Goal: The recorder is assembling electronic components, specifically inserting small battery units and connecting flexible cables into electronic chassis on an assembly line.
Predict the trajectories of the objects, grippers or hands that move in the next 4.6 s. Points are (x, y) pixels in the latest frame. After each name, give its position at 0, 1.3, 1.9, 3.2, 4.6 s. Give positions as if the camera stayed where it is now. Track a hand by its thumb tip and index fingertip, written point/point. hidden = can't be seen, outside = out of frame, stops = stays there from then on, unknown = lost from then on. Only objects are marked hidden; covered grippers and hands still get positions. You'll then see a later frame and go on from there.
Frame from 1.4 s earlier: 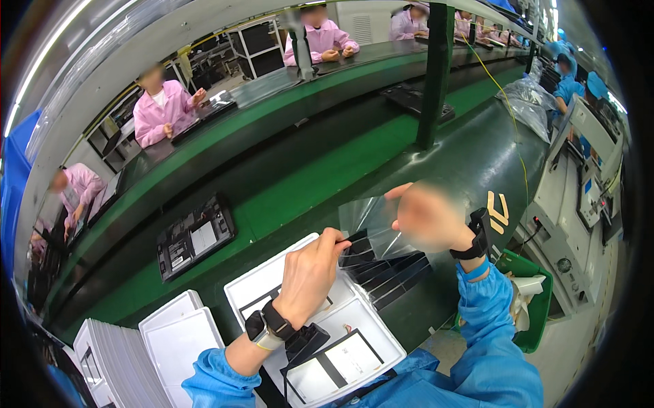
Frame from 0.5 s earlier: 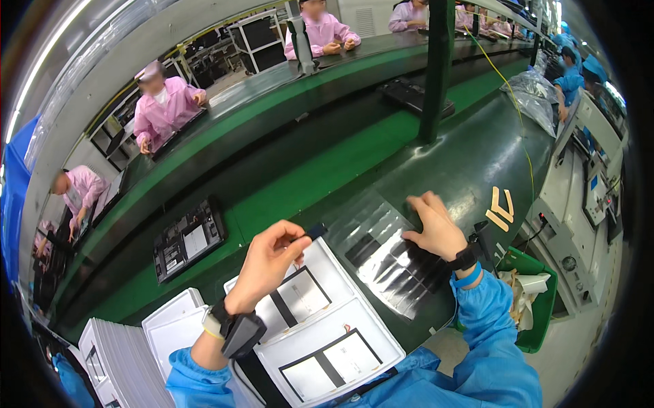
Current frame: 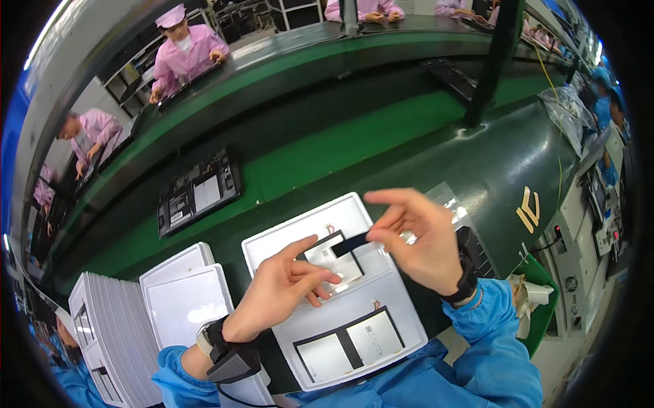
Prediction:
black adhesive strip: (350, 244) (322, 241) (327, 238) (348, 223) (348, 223)
left hand: (323, 273)/(321, 244) (311, 282)/(314, 261) (317, 279)/(320, 254) (325, 276)/(331, 247) (423, 240)/(425, 203)
right hand: (373, 235)/(370, 195) (343, 240)/(344, 215) (346, 238)/(347, 213) (361, 239)/(353, 210) (457, 225)/(445, 225)

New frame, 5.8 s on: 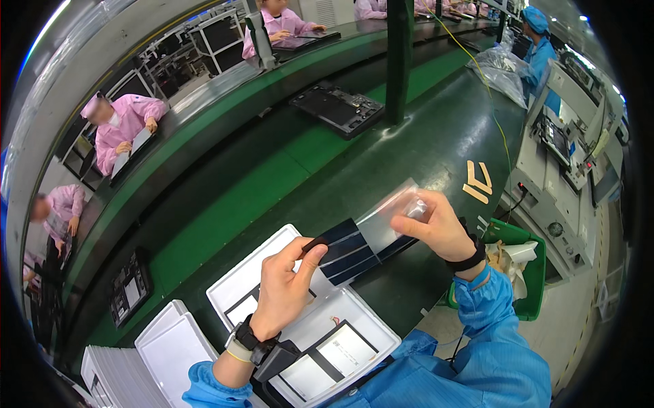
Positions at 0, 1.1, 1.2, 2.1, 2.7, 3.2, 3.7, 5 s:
black adhesive strip: (329, 235) (344, 336) (339, 339) (335, 336) (335, 335) stops
left hand: (320, 252)/(321, 246) (322, 363)/(323, 350) (324, 364)/(325, 352) unknown
right hand: (390, 224)/(383, 200) (355, 324)/(350, 298) (352, 328)/(348, 304) (348, 325)/(347, 299) (349, 324)/(348, 296) (346, 325)/(346, 297) (348, 324)/(347, 297) (343, 326)/(344, 292)

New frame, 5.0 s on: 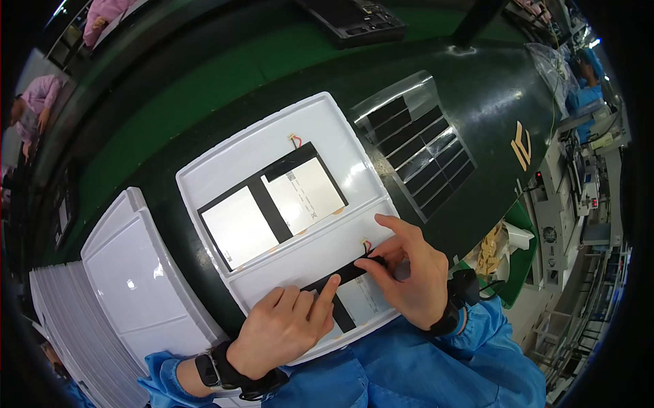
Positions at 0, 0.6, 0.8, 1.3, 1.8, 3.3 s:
left hand: (321, 309)/(335, 281) (316, 312)/(331, 282) (317, 312)/(331, 283) (323, 315)/(339, 284) (269, 324)/(252, 330) unknown
right hand: (362, 264)/(379, 217) (364, 267)/(376, 221) (369, 266)/(383, 212) (365, 259)/(400, 193) (397, 232)/(401, 209) outside/(268, 400)

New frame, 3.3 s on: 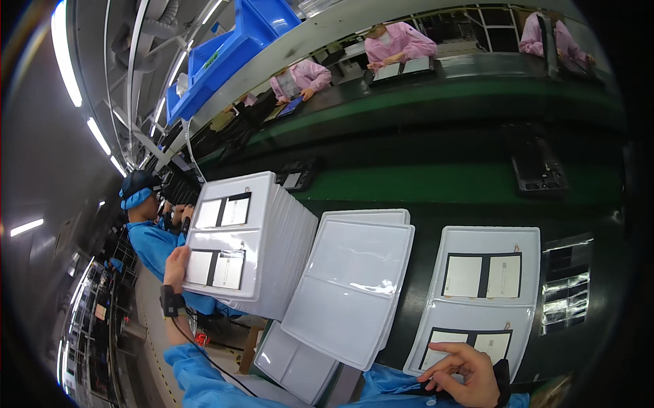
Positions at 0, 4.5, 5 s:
left hand: (187, 247)/(192, 250) (274, 362)/(268, 352) (341, 336)/(347, 321)

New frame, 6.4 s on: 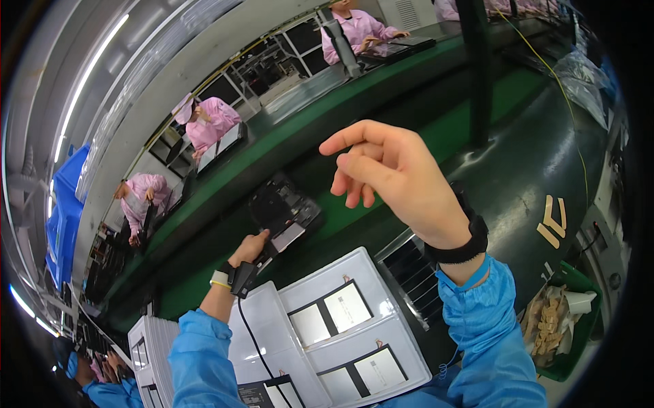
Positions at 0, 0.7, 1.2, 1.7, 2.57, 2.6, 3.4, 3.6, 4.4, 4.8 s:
silver battery with black barcode label: (280, 243) (292, 232) (294, 226) (291, 225) (271, 230) (266, 231) (256, 230) (255, 228) (271, 226) (336, 233)
tan adhesive backing papers: hidden hidden (314, 213) (304, 217) (287, 225) (292, 222) (289, 235) (282, 244) (576, 264) hidden
left hand: (269, 227)/(267, 248) (285, 221)/(284, 228) (278, 220)/(283, 226) (309, 234)/(285, 218) (272, 229)/(275, 206) (266, 229)/(272, 205) (242, 231)/(260, 203) (252, 228)/(257, 205) (254, 223)/(291, 213) (339, 272)/(321, 220)
right hand: (344, 163)/(330, 157) (314, 205)/(311, 192) (326, 212)/(322, 205) (303, 226)/(302, 214) (308, 227)/(306, 219) (314, 218)/(311, 211) (307, 236)/(301, 228) (292, 264)/(285, 257) (589, 272)/(589, 267) (581, 256)/(580, 254)

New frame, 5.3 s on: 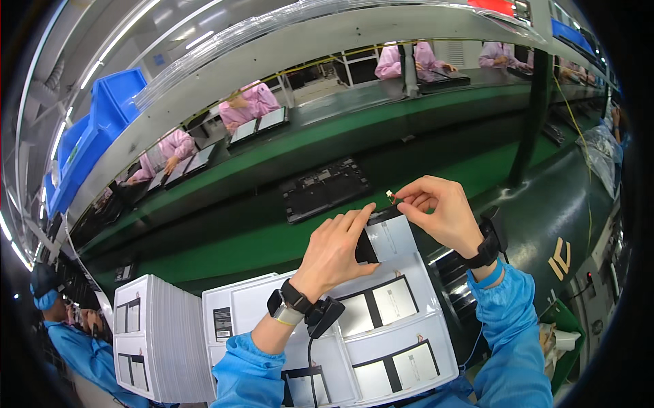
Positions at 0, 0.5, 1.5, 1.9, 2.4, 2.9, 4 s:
silver battery with black barcode label: (378, 240) (424, 180) (388, 165) (356, 203) (351, 207) (346, 211) (331, 215)
open black device chassis: (325, 190) (307, 193) (367, 196) (357, 201) (353, 204) (344, 205) (331, 206)
left hand: (376, 263)/(372, 205) (280, 209)/(263, 203) (360, 201)/(356, 201) (323, 233)/(315, 188) (329, 236)/(325, 188) unknown
right hand: (404, 203)/(404, 195) (456, 159)/(455, 158) (415, 143)/(415, 142) (381, 177)/(380, 175) (373, 183)/(373, 181) (369, 227)/(368, 183) (341, 233)/(337, 203)

